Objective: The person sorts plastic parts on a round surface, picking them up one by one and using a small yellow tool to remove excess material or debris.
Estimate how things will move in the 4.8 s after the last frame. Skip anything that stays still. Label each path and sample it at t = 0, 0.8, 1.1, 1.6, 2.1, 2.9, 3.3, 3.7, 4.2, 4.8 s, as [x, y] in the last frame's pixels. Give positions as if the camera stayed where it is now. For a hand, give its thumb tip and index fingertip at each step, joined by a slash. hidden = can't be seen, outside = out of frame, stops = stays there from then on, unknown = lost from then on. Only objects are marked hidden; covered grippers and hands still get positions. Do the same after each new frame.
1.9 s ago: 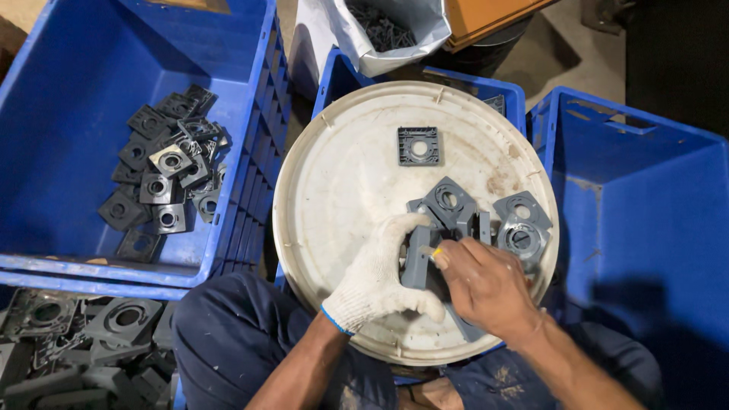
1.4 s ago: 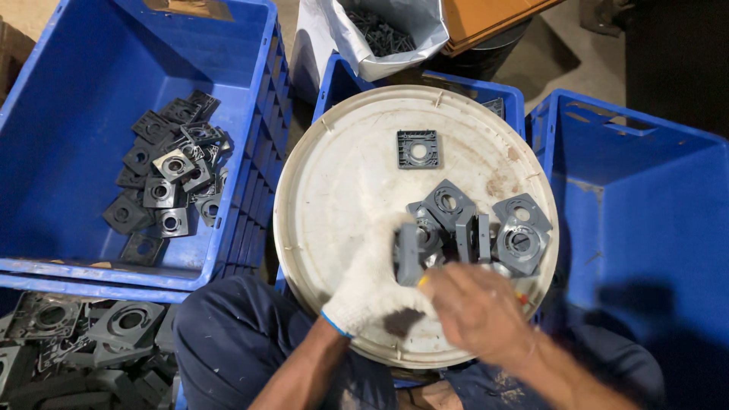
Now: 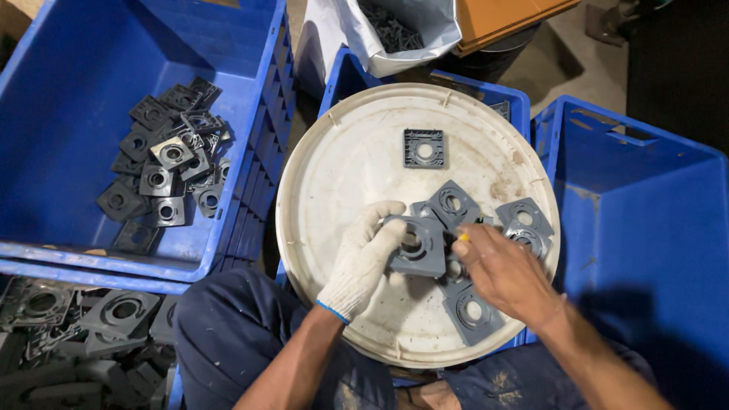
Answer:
yellow utility knife: [465, 239] [446, 159] [406, 175] [495, 237] [448, 242] [440, 249] [450, 239] [427, 292] [456, 275] [455, 241]
gray square plastic part: [415, 245] [163, 137] [133, 157] stops
gray square plastic part: [425, 149] [425, 149] [417, 159] [382, 219] [421, 262] [417, 254] [419, 261] [419, 257] [427, 238] [421, 247]
left hand: [398, 223]/[403, 209] [319, 189]/[321, 182] [374, 213]/[344, 187] [406, 233]/[411, 196] [440, 322]/[436, 229] [438, 316]/[420, 218] [441, 322]/[436, 222] [437, 324]/[436, 225] [423, 255]/[390, 199] [439, 297]/[422, 212]
right hand: [456, 247]/[459, 231] [432, 162]/[438, 147] [408, 182]/[410, 168] [459, 246]/[459, 220] [461, 251]/[453, 242] [457, 263]/[444, 253] [456, 240]/[452, 235] [441, 298]/[430, 284] [422, 265]/[427, 256] [445, 254]/[449, 234]

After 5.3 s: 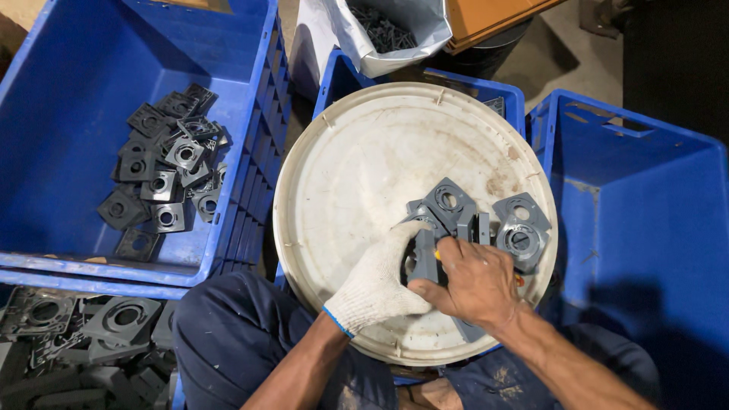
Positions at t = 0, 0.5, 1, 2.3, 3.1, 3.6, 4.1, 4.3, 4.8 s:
yellow utility knife: [440, 255] [479, 235] [453, 238] [506, 239] [453, 250] [444, 266] [444, 276] [440, 265] [450, 243]
gray square plastic part: [423, 257] [436, 271] [410, 238] [154, 66] [174, 87] stops
gray square plastic part: [484, 230] hidden hidden [445, 242] [417, 257] [420, 258] [421, 262] stops
left hand: [426, 300]/[423, 227] [414, 255]/[426, 229] [391, 225]/[397, 206] [426, 267]/[408, 213] [434, 296]/[425, 223] [445, 309]/[426, 223] [440, 323]/[428, 227] [438, 321]/[426, 227] [443, 331]/[440, 230]
right hand: [410, 280]/[448, 265] [449, 254]/[450, 254] [425, 267]/[459, 241] [483, 240]/[495, 239] [429, 286]/[453, 234] [447, 269]/[450, 267] [460, 289]/[447, 276] [459, 278]/[446, 261] [455, 248]/[448, 241]

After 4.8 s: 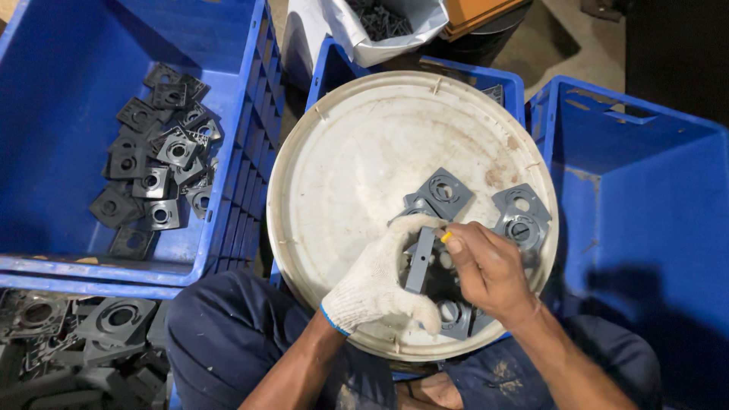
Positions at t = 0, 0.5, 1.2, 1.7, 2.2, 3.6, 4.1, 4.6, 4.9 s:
yellow utility knife: [447, 237] [430, 294] [453, 242] [441, 256] [481, 246] [474, 287] [473, 273] [452, 250] [443, 269]
gray square plastic part: [419, 261] [409, 262] [417, 251] [423, 260] [428, 256] [178, 175] [177, 183] stops
gray square plastic part: [448, 313] [448, 313] [448, 313] [448, 313] [448, 313] [446, 307] [441, 263] [424, 261] [427, 260]
left hand: [440, 326]/[436, 224] [401, 233]/[418, 224] [437, 296]/[422, 210] [430, 301]/[426, 223] [424, 278]/[422, 221] [388, 217]/[376, 187] [450, 316]/[431, 218] [438, 307]/[429, 219] [437, 305]/[431, 225]
right hand: [452, 242]/[445, 235] [405, 308]/[419, 269] [443, 257]/[448, 231] [410, 286]/[450, 259] [441, 259]/[449, 258] [453, 301]/[471, 275] [438, 277]/[460, 292] [430, 283]/[452, 242] [417, 288]/[453, 268]

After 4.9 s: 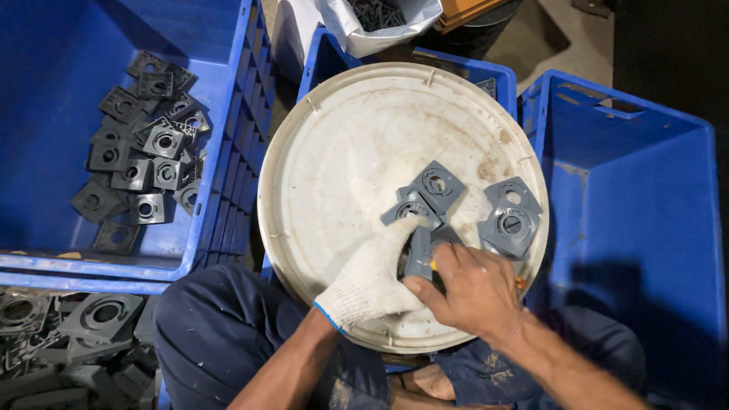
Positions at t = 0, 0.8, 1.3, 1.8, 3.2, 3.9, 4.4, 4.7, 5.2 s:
yellow utility knife: [435, 264] [440, 268] [452, 257] [437, 281] [431, 247] [472, 228] [434, 234] [427, 244] [463, 179]
gray square plastic part: [419, 255] [415, 256] [419, 259] [408, 245] [419, 252] [437, 268] [397, 231] [398, 237] [159, 141]
left hand: [428, 300]/[423, 220] [433, 319]/[425, 216] [434, 326]/[432, 224] [428, 302]/[416, 208] [424, 290]/[418, 214] [415, 262]/[429, 234] [380, 217]/[376, 197] [382, 222]/[378, 202] [358, 201]/[351, 183]
right hand: [409, 283]/[445, 263] [454, 278]/[444, 264] [462, 268]/[452, 252] [425, 294]/[426, 272] [402, 282]/[441, 249] [443, 244]/[443, 246] [407, 266]/[445, 235] [398, 271]/[438, 250] [445, 184]/[459, 168]

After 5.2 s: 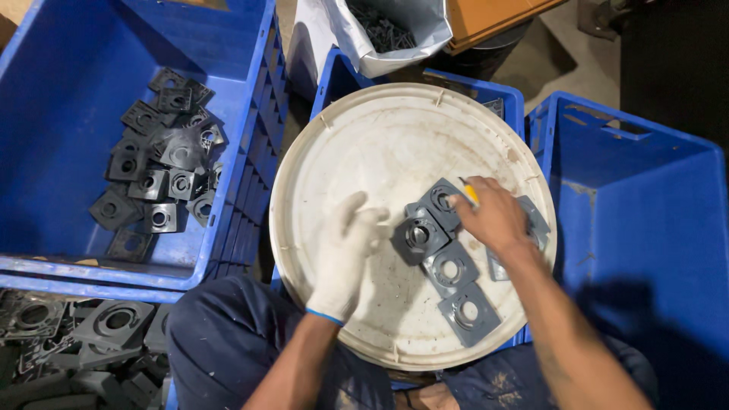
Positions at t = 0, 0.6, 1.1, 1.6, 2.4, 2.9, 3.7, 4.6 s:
yellow utility knife: [470, 192] [468, 240] [463, 251] [439, 260] [441, 302] [470, 263] [429, 296] [449, 248]
gray square plastic part: [182, 154] [145, 162] stops
gray square plastic part: [445, 202] [436, 223] [409, 249] [418, 257] [408, 262] [406, 247] [416, 266] [415, 269]
left hand: [368, 212]/[361, 194] [436, 282]/[403, 207] [432, 285]/[422, 222] [423, 279]/[412, 221] [384, 234]/[418, 225] [435, 286]/[421, 213] [439, 326]/[423, 222] [431, 342]/[425, 228]
right hand: [453, 197]/[467, 181] [427, 241]/[446, 238] [447, 254]/[456, 227] [400, 281]/[440, 256] [419, 304]/[426, 268] [479, 276]/[471, 252] [441, 305]/[434, 292] [456, 249]/[450, 247]

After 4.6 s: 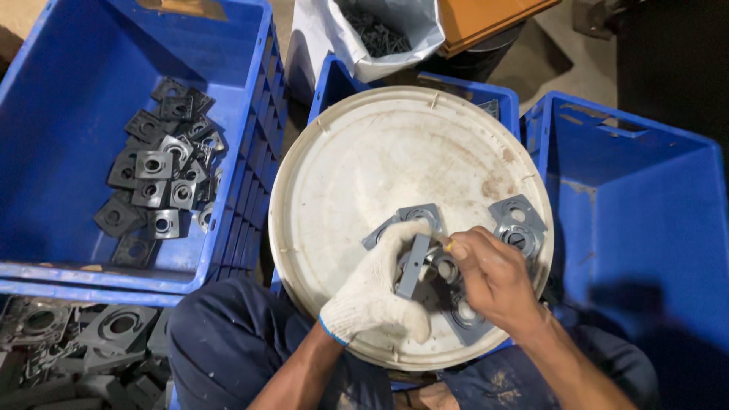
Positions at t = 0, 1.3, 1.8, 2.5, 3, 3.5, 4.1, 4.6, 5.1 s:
yellow utility knife: [449, 246] [466, 259] [440, 259] [441, 203] [466, 259] [461, 267] [448, 254] [438, 263] [436, 270]
gray square plastic part: [413, 265] [411, 253] [413, 260] [195, 158] [211, 183] stops
gray square plastic part: [420, 221] [420, 221] [420, 221] [424, 219] [420, 254] [408, 275] [412, 250] [422, 255] [419, 256]
left hand: [430, 337]/[425, 226] [400, 231]/[404, 221] [401, 238]/[407, 227] [408, 236]/[381, 192] [436, 304]/[412, 204] [435, 310]/[428, 224] [433, 285]/[416, 213] [429, 284]/[421, 226] [426, 283]/[416, 226]
right hand: [455, 247]/[450, 245] [474, 275]/[466, 247] [417, 297]/[453, 262] [425, 221]/[447, 210] [422, 262]/[438, 259] [417, 279]/[414, 260] [439, 266]/[446, 251] [408, 281]/[445, 264] [407, 282]/[442, 271]

